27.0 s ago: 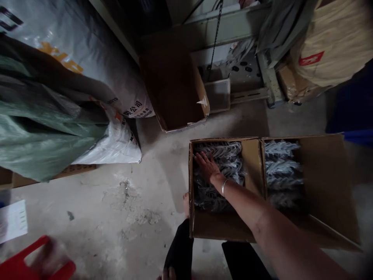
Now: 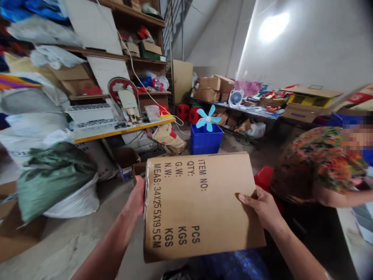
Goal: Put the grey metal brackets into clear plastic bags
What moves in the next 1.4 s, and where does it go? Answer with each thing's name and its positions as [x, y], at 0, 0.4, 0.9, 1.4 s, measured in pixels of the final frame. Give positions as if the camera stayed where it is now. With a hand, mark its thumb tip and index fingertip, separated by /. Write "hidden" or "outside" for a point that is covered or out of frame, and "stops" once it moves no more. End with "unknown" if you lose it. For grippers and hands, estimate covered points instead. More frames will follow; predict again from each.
printed brown cardboard box: [201, 205] [215, 214] [231, 205] [233, 201]
left hand: [142, 177]/[162, 175] [168, 178]/[181, 181] [188, 168]/[202, 174] [193, 163]/[207, 171]
right hand: [241, 196]/[244, 194] [255, 208]/[253, 202] [270, 211]/[274, 211] [271, 209]/[274, 208]

